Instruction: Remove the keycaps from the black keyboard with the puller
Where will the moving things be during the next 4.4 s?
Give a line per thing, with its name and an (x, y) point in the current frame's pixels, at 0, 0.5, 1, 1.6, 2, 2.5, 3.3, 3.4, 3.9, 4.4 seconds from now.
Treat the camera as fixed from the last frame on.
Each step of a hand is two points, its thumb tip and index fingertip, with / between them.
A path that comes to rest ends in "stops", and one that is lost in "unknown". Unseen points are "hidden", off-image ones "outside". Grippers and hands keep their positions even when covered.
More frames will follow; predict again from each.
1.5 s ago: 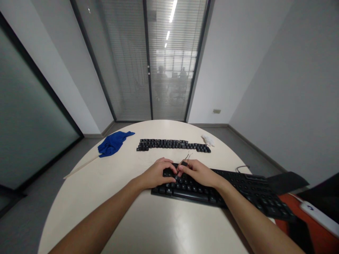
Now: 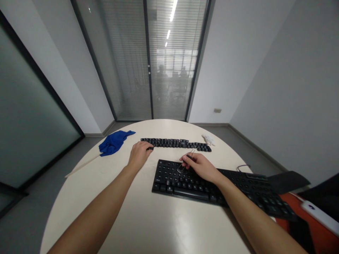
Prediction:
wire keycap puller: (188, 158) (187, 160) (187, 161) (188, 160) (188, 162) (188, 170) (189, 165) (189, 164) (189, 163) (189, 160)
left hand: (151, 150)/(154, 148) (151, 150)/(153, 147) (151, 149)/(153, 147) (151, 149)/(153, 146) (169, 162)/(171, 157) (178, 187)/(183, 173) (179, 184)/(182, 177) (180, 183)/(182, 176) (180, 178)/(180, 173) (178, 172)/(179, 167)
right hand: (182, 157)/(182, 163) (182, 158)/(182, 165) (183, 158)/(183, 164) (183, 159)/(182, 166) (182, 165)/(180, 170) (182, 179)/(178, 179) (183, 170)/(182, 174) (183, 169)/(182, 172) (182, 165)/(181, 170) (183, 162)/(181, 168)

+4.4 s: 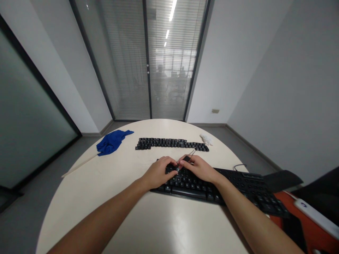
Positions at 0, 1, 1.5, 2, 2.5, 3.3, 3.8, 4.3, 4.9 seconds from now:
black keycap: (178, 169) (162, 151) (156, 146) (154, 147) stops
left hand: (176, 172)/(176, 167) (162, 153)/(163, 150) (158, 147)/(158, 144) (155, 149)/(156, 146) (154, 149)/(156, 148) (153, 148)/(154, 147) (169, 157)/(170, 155) (174, 174)/(180, 165) (178, 180)/(182, 170)
right hand: (180, 161)/(179, 167) (182, 155)/(178, 160) (182, 156)/(178, 162) (181, 156)/(178, 162) (181, 156)/(178, 163) (181, 156)/(178, 163) (185, 155)/(184, 164) (182, 168)/(183, 175) (180, 168)/(180, 172)

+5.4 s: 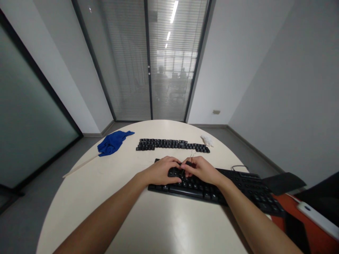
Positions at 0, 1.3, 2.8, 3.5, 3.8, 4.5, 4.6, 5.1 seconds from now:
wire keycap puller: (190, 164) (187, 161) (190, 157) stops
black keycap: hidden hidden (181, 167) (181, 167) (164, 147) (157, 149) stops
left hand: (180, 182)/(183, 172) (181, 177)/(179, 170) (181, 169)/(184, 166) (181, 168)/(183, 166) (164, 150)/(165, 146) (158, 150)/(159, 148) stops
right hand: (181, 168)/(181, 169) (181, 165)/(178, 166) (184, 159)/(182, 160) stops

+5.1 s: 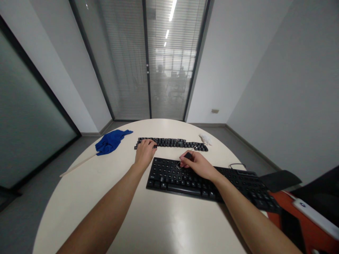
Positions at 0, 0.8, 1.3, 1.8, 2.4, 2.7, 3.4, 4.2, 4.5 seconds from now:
wire keycap puller: (188, 157) (188, 160) (189, 167) (188, 165) (188, 160) (188, 159) stops
black keyboard: (208, 183) (208, 183) (207, 183) (205, 181) (203, 180) stops
left hand: (156, 149)/(157, 145) (158, 147)/(159, 144) (178, 174)/(183, 168) (173, 171)/(180, 166) (179, 178)/(179, 171) (179, 178)/(179, 171) (178, 168)/(179, 166) (179, 170)/(182, 168) (178, 167)/(180, 165)
right hand: (180, 157)/(181, 160) (183, 155)/(182, 163) (182, 169)/(183, 175) (182, 170)/(182, 176) (180, 165)/(179, 170) (181, 161)/(180, 167) (182, 156)/(177, 156) stops

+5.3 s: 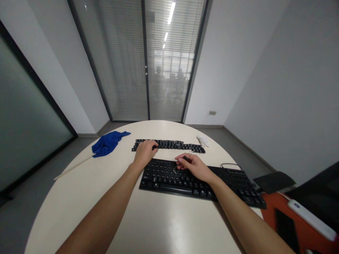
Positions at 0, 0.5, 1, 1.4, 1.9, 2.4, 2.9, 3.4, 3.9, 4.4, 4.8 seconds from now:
wire keycap puller: (185, 159) (184, 160) (184, 160) (185, 160) (185, 162) (186, 167) (187, 167) (187, 164) (188, 160) (186, 161) (188, 159)
left hand: (157, 150)/(158, 147) (156, 152)/(159, 149) (157, 151)/(159, 150) (156, 150)/(158, 148) (160, 150)/(161, 148) (177, 172)/(179, 167) (172, 172)/(179, 173) (176, 179)/(179, 174) (178, 175)/(178, 171) (179, 177)/(178, 173) (176, 171)/(178, 168)
right hand: (178, 159)/(176, 160) (179, 159)/(176, 161) (178, 159)/(175, 162) (179, 159)/(176, 162) (182, 155)/(177, 162) (179, 168)/(180, 175) (177, 170)/(180, 177) (180, 166)/(179, 172) (181, 161)/(180, 168) (180, 164)/(178, 168) (180, 161)/(176, 163)

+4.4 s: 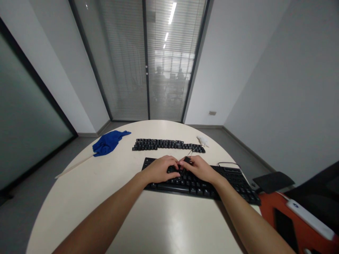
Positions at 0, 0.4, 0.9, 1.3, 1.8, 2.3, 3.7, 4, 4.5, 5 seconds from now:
black keycap: (180, 170) (179, 166) (179, 163) (179, 164) (179, 165) (177, 164) (178, 164) (178, 165) (178, 167) (168, 154)
left hand: (179, 176)/(178, 171) (177, 169)/(178, 167) (177, 165)/(178, 163) (176, 165)/(178, 162) (177, 167)/(181, 164) (176, 169)/(176, 165) (176, 166)/(179, 162) (178, 168)/(180, 164) (179, 171)/(180, 168) (168, 157)/(169, 154)
right hand: (180, 163)/(178, 167) (181, 160)/(177, 162) (182, 156)/(178, 160) (181, 157)/(177, 159) (182, 157)/(178, 158) (179, 160)/(177, 163) (181, 156)/(178, 157) (181, 157)/(178, 157) (179, 158)/(177, 157) (185, 152)/(181, 156)

